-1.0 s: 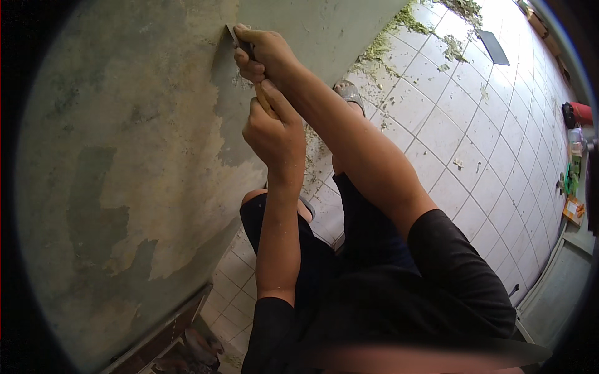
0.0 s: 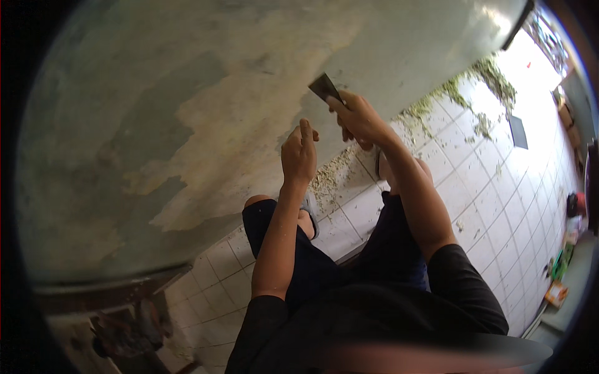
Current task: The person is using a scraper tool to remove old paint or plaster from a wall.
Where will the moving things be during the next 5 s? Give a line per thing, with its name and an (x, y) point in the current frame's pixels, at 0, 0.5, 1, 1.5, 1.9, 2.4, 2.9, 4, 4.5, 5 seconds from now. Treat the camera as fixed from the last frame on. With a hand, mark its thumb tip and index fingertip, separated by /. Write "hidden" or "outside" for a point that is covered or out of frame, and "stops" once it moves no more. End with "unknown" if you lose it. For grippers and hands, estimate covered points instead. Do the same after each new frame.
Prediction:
metal scraper with wooden handle: (334, 99) (268, 146) (244, 172) (237, 192) (225, 167) (231, 154) (233, 158) (232, 155) (230, 155) (218, 122)
left hand: (304, 121)/(315, 139) (251, 144)/(262, 149) (226, 163)/(234, 168) (220, 182)/(224, 189) (207, 155)/(209, 170) (217, 139)/(226, 156) (215, 141)/(225, 158) (212, 138)/(224, 157) (211, 136)/(223, 155) (200, 109)/(212, 127)
right hand: (330, 99)/(334, 113) (265, 153)/(269, 157) (249, 188)/(256, 186) (243, 203)/(249, 203) (229, 181)/(236, 188) (239, 169)/(241, 181) (241, 181)/(247, 193) (242, 177)/(244, 193) (239, 176)/(240, 192) (232, 152)/(231, 161)

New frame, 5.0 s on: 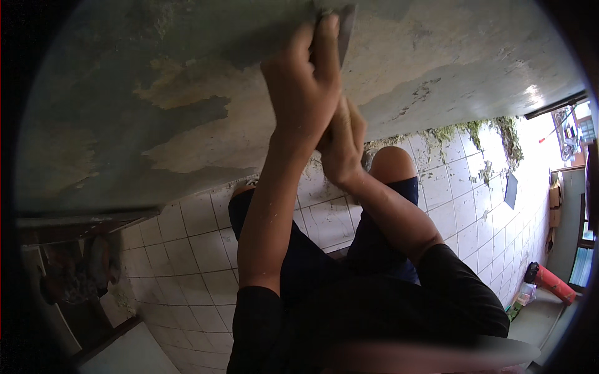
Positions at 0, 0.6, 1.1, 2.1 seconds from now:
metal scraper with wooden handle: (342, 58) (323, 102) (319, 100) (319, 97)
left hand: (336, 29)/(326, 59) (312, 77)/(312, 104) (309, 69)/(308, 100) (309, 63)/(304, 97)
right hand: (339, 101)/(318, 110) (327, 134)/(316, 149) (323, 129)/(310, 146) (323, 125)/(309, 146)

